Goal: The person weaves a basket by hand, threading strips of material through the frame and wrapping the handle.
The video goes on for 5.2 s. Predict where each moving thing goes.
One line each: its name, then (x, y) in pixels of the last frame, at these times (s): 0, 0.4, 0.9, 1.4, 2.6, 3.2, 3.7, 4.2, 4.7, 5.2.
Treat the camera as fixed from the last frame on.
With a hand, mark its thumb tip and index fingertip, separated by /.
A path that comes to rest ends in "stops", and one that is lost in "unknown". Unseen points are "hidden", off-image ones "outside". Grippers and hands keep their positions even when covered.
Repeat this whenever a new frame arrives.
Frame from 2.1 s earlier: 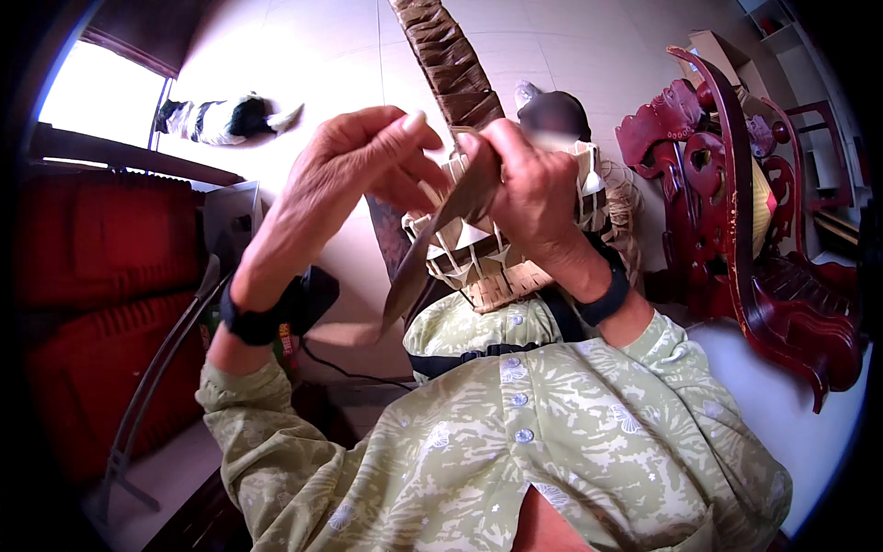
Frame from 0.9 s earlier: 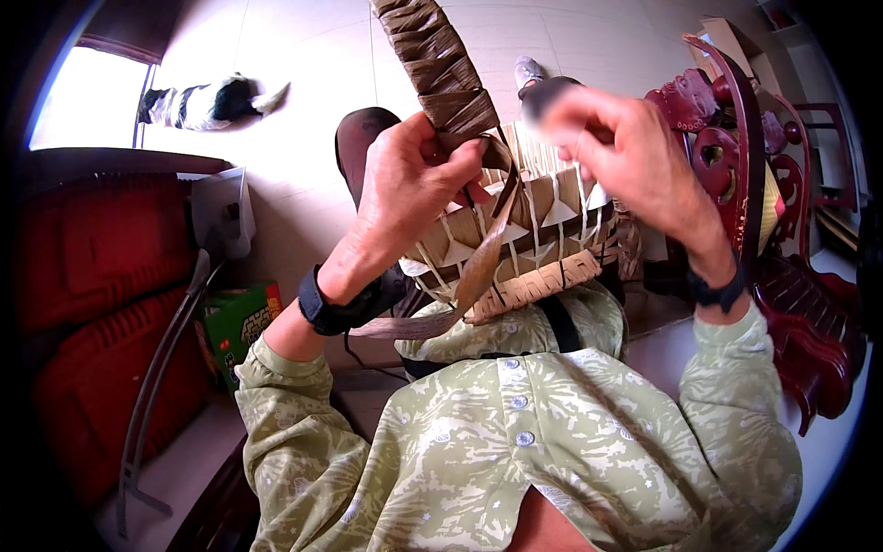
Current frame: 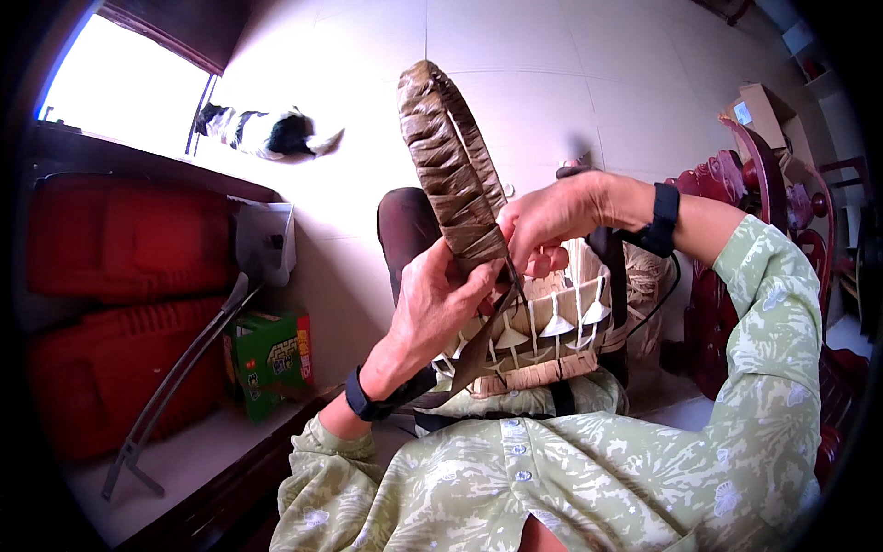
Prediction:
woven basket with wrapped handle: (513, 306) (524, 308) (524, 316) (524, 317) (526, 320) (531, 318) (532, 315) (531, 313) (525, 314) (522, 317)
long brown weaving strip: (476, 345) (501, 320) (501, 315) (516, 298) (515, 287) (507, 295) (563, 241) (571, 235) (517, 265) (642, 298)
left hand: (490, 261)/(492, 249) (490, 264)/(493, 247) (497, 268)/(503, 255) (494, 272)/(497, 267) stops
right hand: (514, 276)/(519, 277) (519, 241)/(518, 227) (546, 214)/(535, 205) (569, 155)/(566, 142) (633, 69)/(665, 43) (534, 241)/(532, 239) (760, 86)/(760, 97) (795, 141)/(762, 117) (561, 187)/(550, 166) (743, 133)/(744, 102)

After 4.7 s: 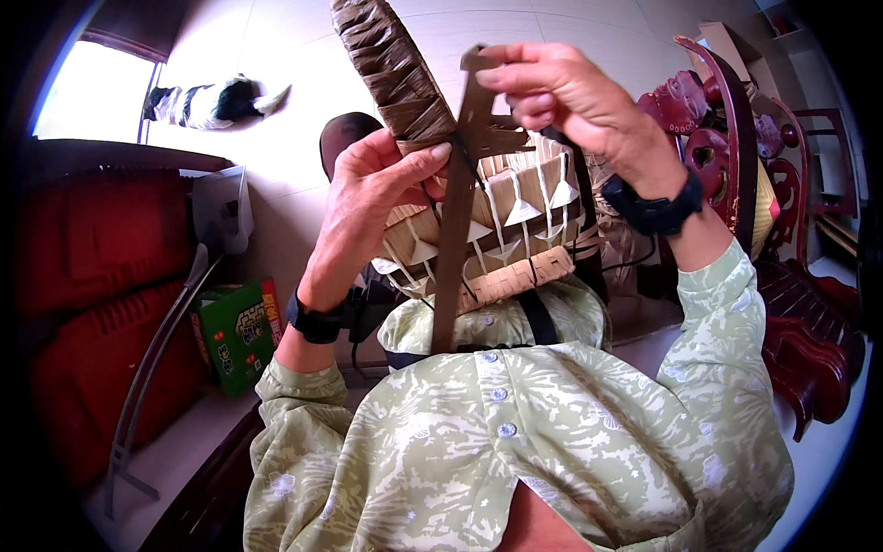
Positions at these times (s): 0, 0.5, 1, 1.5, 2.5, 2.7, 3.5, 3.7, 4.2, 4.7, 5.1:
woven basket with wrapped handle: (483, 204) (479, 207) (470, 207) (454, 229) (451, 226) (453, 225) (460, 210) (460, 212) (466, 208) (448, 204) (447, 208)
long brown weaving strip: (466, 152) (612, 172) (481, 139) (458, 153) (458, 151) (459, 149) (508, 216) (499, 209) (508, 182) (465, 168) (324, 225)
left hand: (437, 150)/(440, 148) (445, 151)/(442, 152) (440, 149)/(445, 148) (410, 163)/(432, 168) (461, 171)/(476, 173) (466, 172)/(480, 169) (465, 170)/(486, 152) (465, 159)/(488, 148) (459, 158)/(478, 136) (376, 150)/(379, 141) (206, 231)/(208, 233)
right hand: (504, 65)/(492, 54) (697, 29)/(696, 3) (500, 144)/(520, 139) (484, 196)/(506, 188) (472, 211)/(477, 198) (469, 215)/(473, 205) (555, 251)/(561, 214) (535, 238)/(532, 201) (549, 202)/(542, 162) (551, 185)/(529, 140) (523, 146)/(524, 119)

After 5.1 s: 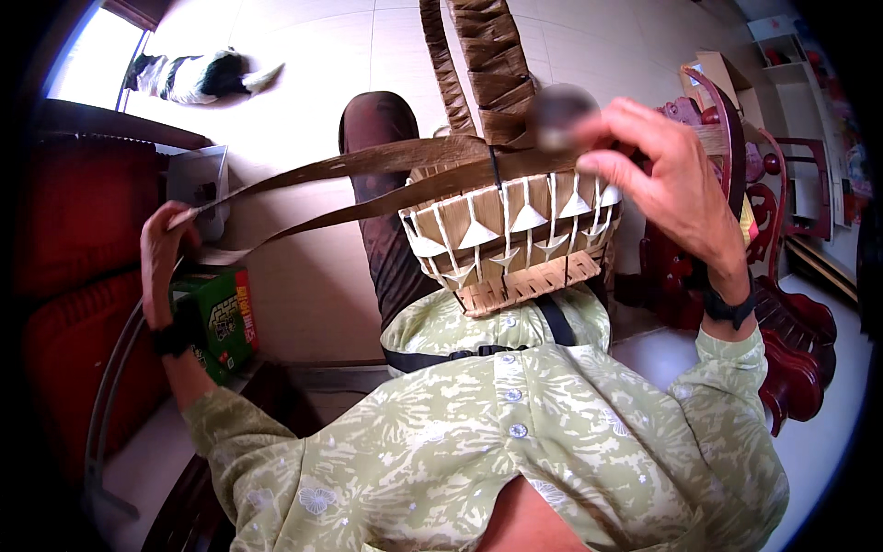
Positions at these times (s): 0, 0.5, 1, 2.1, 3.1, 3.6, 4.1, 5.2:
woven basket with wrapped handle: (504, 210) (505, 218) (512, 212) (507, 223) (509, 223) (530, 232) (513, 228) (519, 185)
long brown weaving strip: (345, 214) (349, 202) (407, 188) (453, 173) (464, 169) (443, 310) (526, 299) (424, 258)
left hand: (188, 212)/(189, 215) (203, 290)/(189, 256) (477, 164)/(484, 166) (464, 180)/(462, 187) (454, 180)/(458, 179) (530, 230)/(508, 255) (493, 218)/(483, 214) (473, 189)/(470, 173)
right hand: (592, 161)/(590, 134) (517, 153)/(541, 159) (515, 150)/(520, 153) (505, 172)/(504, 167) (494, 161)/(499, 159) (537, 182)/(555, 123) (539, 202)/(559, 211) (473, 248)/(480, 241)

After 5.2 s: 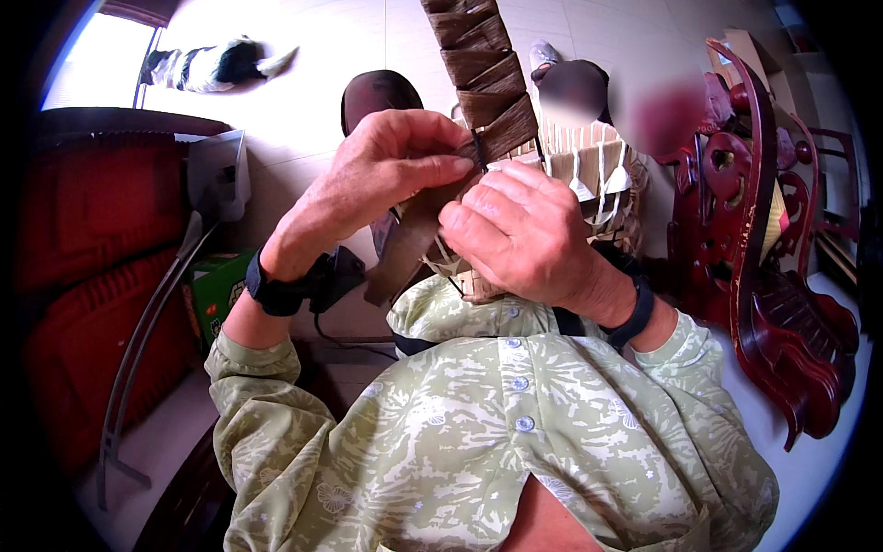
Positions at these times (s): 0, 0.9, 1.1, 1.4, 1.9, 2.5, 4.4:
woven basket with wrapped handle: (513, 160) (514, 156) (505, 194) (508, 190) (520, 189) (532, 181) (533, 184)
long brown weaving strip: (411, 237) (452, 210) (498, 235) (501, 224) (516, 215) (518, 188) (607, 87)
left hand: (464, 165)/(465, 148) (456, 137)/(467, 139) (477, 157)/(475, 149) (508, 147)/(491, 143) (513, 145)/(517, 131) (500, 133)/(484, 122) (508, 153)/(508, 134)
right hand: (463, 227)/(467, 220) (485, 199)/(487, 186) (552, 170)/(554, 166) (555, 166)/(559, 160) (581, 131)/(573, 110) (510, 141)/(516, 147) outside/(708, 7)

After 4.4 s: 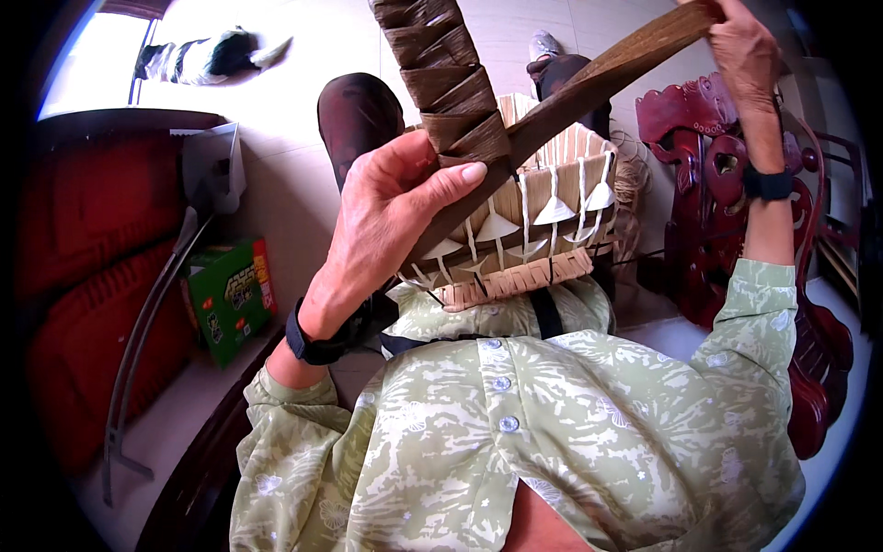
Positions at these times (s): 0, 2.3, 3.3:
long brown weaving strip: (586, 90) (652, 102) (523, 171)
left hand: (476, 170)/(478, 146) (459, 168)/(465, 160) (455, 189)/(448, 181)
right hand: outside (760, 78)/(755, 33) (539, 178)/(556, 159)

